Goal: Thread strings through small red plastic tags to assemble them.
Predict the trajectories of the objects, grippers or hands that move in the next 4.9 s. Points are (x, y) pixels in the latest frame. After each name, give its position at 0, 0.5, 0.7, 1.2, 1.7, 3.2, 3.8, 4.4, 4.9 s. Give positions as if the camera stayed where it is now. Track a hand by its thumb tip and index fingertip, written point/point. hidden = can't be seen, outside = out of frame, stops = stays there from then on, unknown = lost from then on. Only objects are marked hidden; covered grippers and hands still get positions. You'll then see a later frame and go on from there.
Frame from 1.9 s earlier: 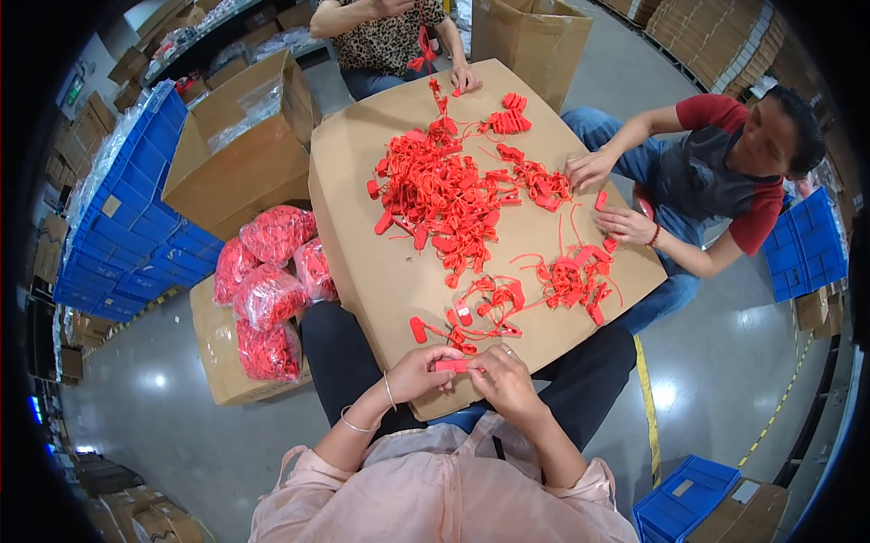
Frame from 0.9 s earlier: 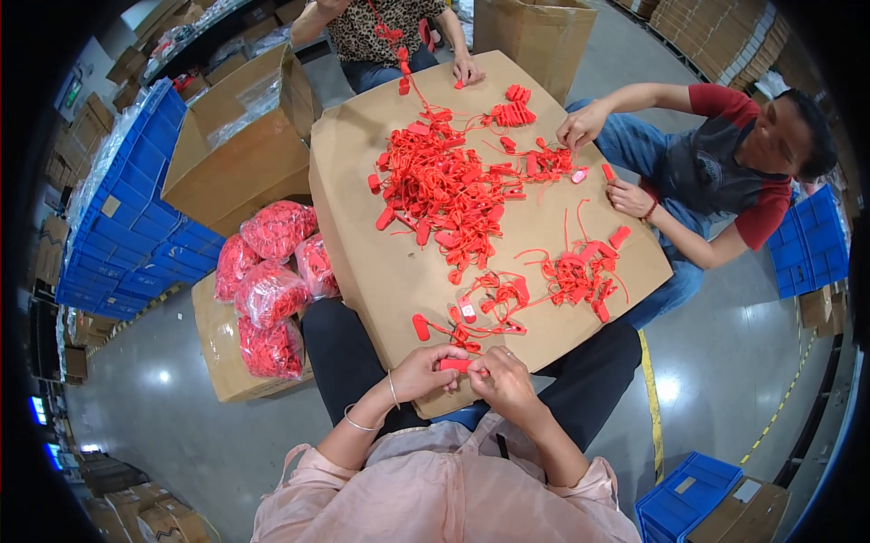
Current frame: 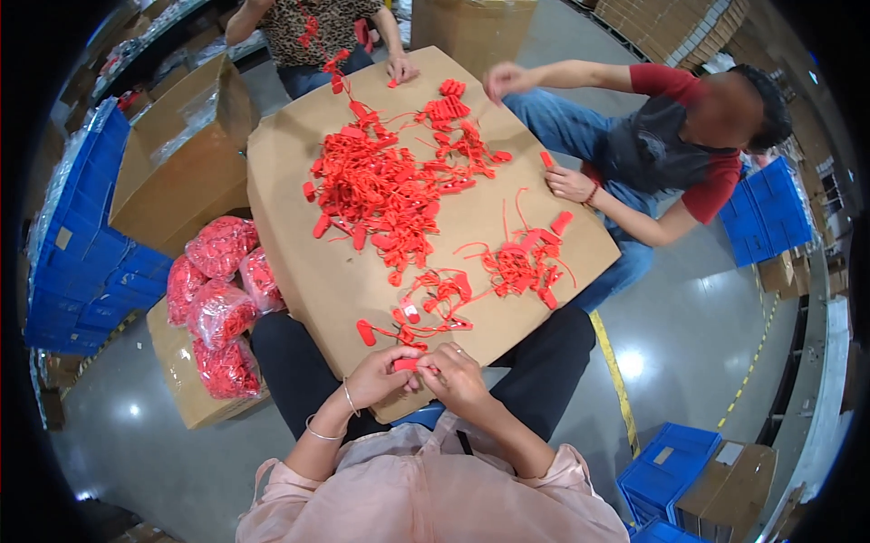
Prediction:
red plastic tags on a string: (406, 364) (402, 356) (413, 357) (411, 356) (438, 341) (406, 370) (414, 359) (427, 374) (424, 374)
left hand: (414, 374)/(424, 359) (401, 363)/(412, 357) (413, 359)/(426, 347) (414, 371)/(430, 350) (410, 352)/(414, 354) (410, 343)/(416, 346) (420, 356)/(423, 355) (427, 373)/(425, 368) (424, 369)/(424, 367)
right hand: (425, 370)/(428, 367) (417, 385)/(419, 370) (422, 383)/(432, 371) (410, 389)/(416, 382) (477, 323)/(471, 318) (430, 358)/(430, 352) (431, 368)/(432, 360) (433, 365)/(435, 361) (431, 375)/(434, 367)

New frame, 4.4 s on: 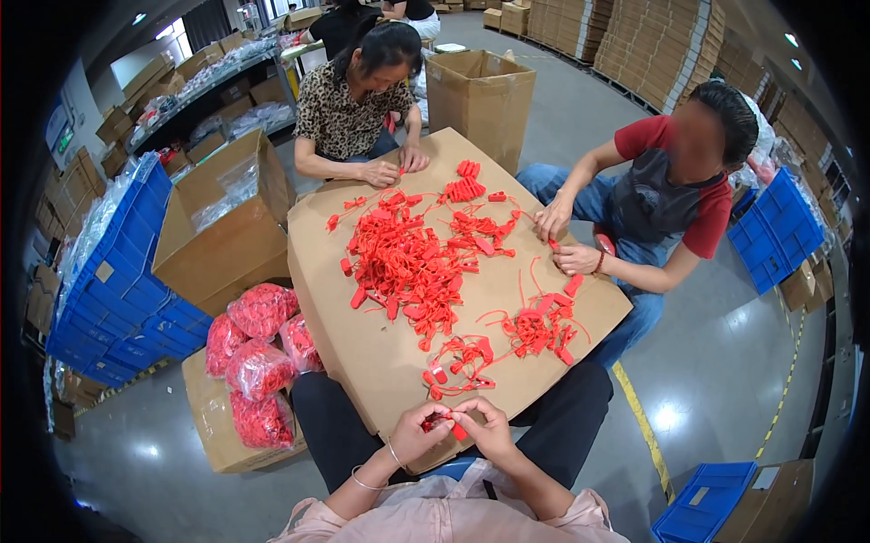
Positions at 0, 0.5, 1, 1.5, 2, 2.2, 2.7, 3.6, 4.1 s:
red plastic tags on a string: (450, 425) (448, 425) (442, 428) (448, 437) (444, 424) (436, 429) (439, 438) (428, 422) (443, 404)
left hand: (450, 424)/(449, 420) (447, 420)/(448, 419) (445, 419)/(445, 419) (446, 423)/(449, 430) (433, 408)/(440, 417) (426, 403)/(433, 411) (438, 428)/(438, 433) (425, 427)/(435, 418) (438, 401)/(440, 396)
right hand: (456, 416)/(457, 413) (454, 425)/(456, 418) (454, 420)/(451, 412) (453, 421)/(449, 418) (451, 424)/(447, 418) (450, 432)/(447, 426) (453, 440)/(449, 434) (465, 411)/(468, 405) (460, 405)/(457, 394)

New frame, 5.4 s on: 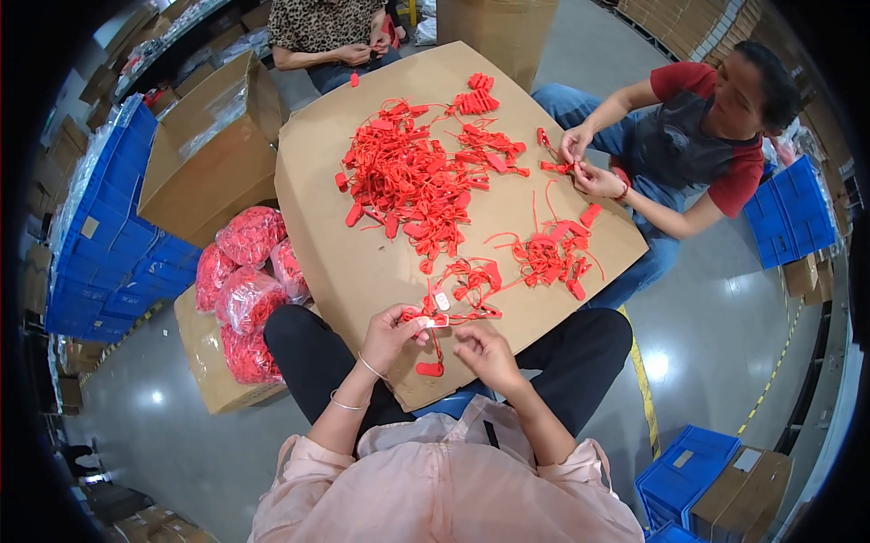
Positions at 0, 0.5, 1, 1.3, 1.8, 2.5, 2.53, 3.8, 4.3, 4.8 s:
red plastic tags on a string: (430, 326) (421, 346) (433, 355) (434, 356) (436, 362) (470, 357) (472, 350) (448, 319) (435, 302) (435, 302)
left hand: (423, 318)/(424, 313) (405, 336)/(410, 335) (424, 358)/(422, 353) (426, 359)/(424, 356) (435, 365)/(438, 359) (419, 337)/(427, 334) (417, 338)/(425, 335) (457, 332)/(454, 310) (394, 277)/(391, 259) (378, 250)/(377, 243)
right hand: (458, 344)/(461, 330) (455, 356)/(453, 343) (454, 353)/(455, 341) (450, 357)/(453, 350) (456, 354)/(455, 349) (483, 355)/(474, 357) (486, 337)/(476, 340) (466, 326)/(458, 309) (467, 308)/(460, 294) (492, 108)/(501, 93)

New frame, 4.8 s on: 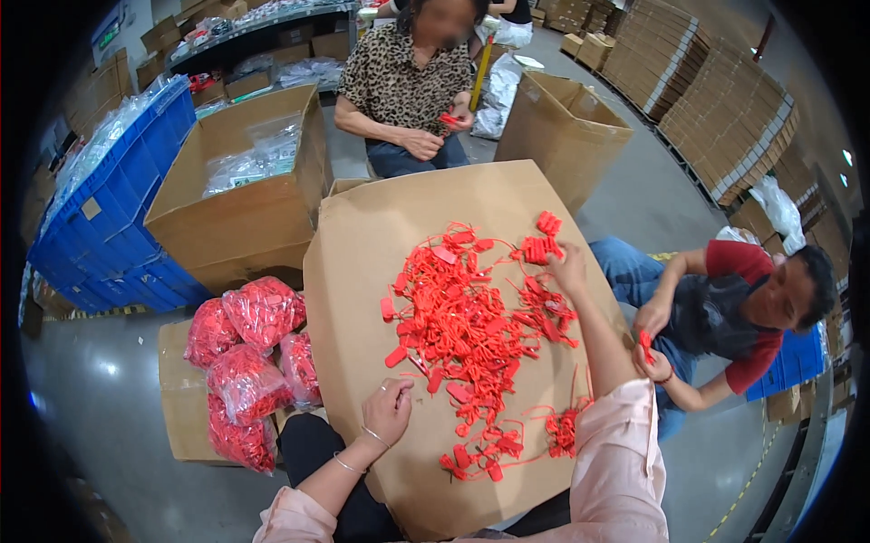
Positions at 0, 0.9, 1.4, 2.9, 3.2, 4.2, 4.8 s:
stacked bundle of red tags: (540, 250) (560, 230) (404, 484) (432, 465) (453, 467) (464, 493) (464, 493)
red plastic tags on a string: hidden hidden hidden (460, 480) (473, 509) (475, 508) (472, 496)
left hand: (408, 394)/(408, 387) (407, 398)/(410, 393) (384, 400)/(388, 391) (428, 450)/(426, 426) (447, 448)/(446, 426) (423, 473)/(426, 462) (434, 459)/(429, 452)
right hand: (548, 256)/(560, 241) (550, 230)/(563, 223) (406, 488)/(403, 464) (468, 475)/(464, 467) (478, 507)/(476, 502) (499, 434)/(501, 430) (468, 432)/(474, 429)

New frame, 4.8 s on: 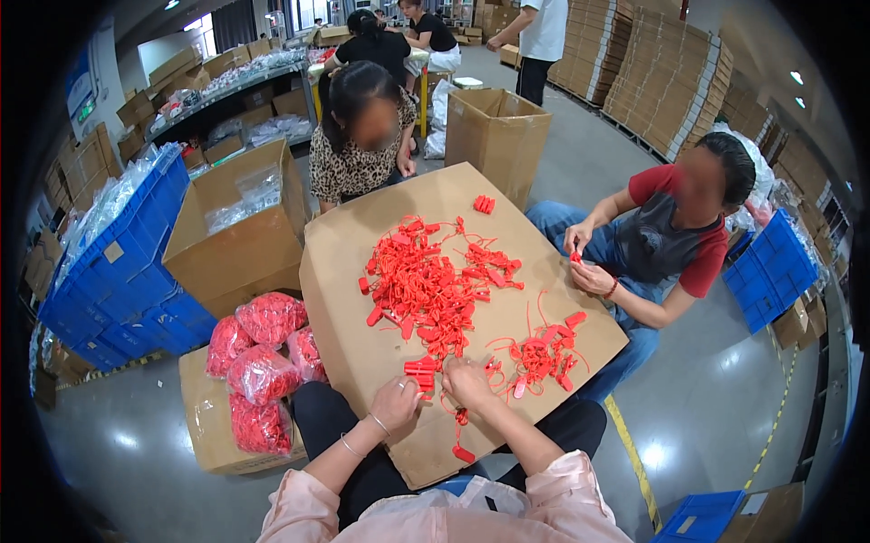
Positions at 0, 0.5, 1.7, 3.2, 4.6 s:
red plastic tags on a string: (461, 428) (432, 398) (437, 402) (441, 417) (439, 417)
left hand: (421, 396)/(415, 390) (418, 385)/(409, 381) (423, 399)/(425, 402) (440, 413)/(441, 420) (448, 420)/(449, 424)
right hand: (448, 374)/(454, 371) (430, 397)/(426, 392) (460, 407)/(458, 404) (459, 419)/(461, 417) (460, 422)/(461, 418)

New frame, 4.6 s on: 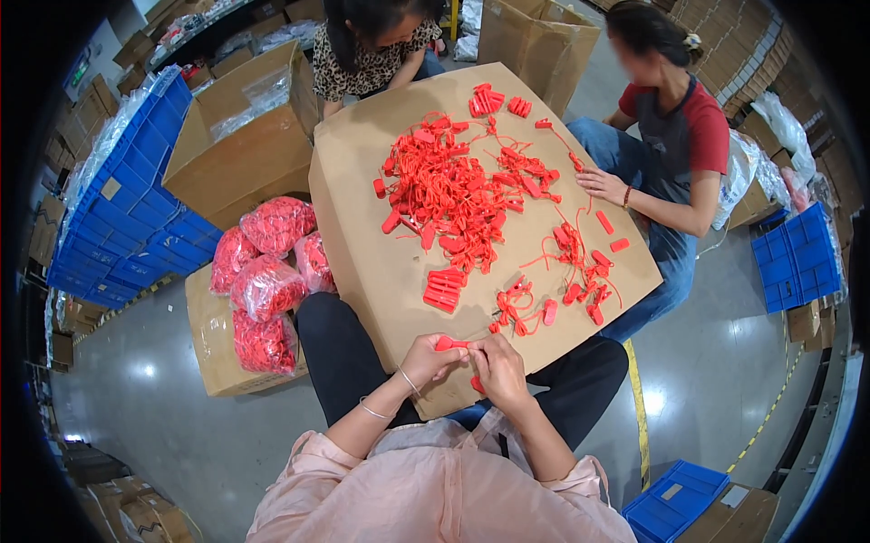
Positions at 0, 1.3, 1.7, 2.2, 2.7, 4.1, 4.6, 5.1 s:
red plastic tags on a string: (453, 345) (460, 344) (465, 365) (471, 367) (466, 340) (463, 361) stops
left hand: (463, 348)/(463, 353) (464, 337)/(466, 345) (469, 344)/(474, 351) (477, 363)/(479, 366) (451, 324)/(459, 332) (468, 348)/(468, 346) (463, 351)/(463, 350) (462, 353)/(463, 351)
right hand: (475, 352)/(477, 348) (525, 310)/(523, 309) (478, 352)/(472, 350) (499, 336)/(492, 335) (471, 339)/(465, 337) (476, 347)/(476, 345) (472, 355)/(473, 350) (472, 353)/(469, 346)

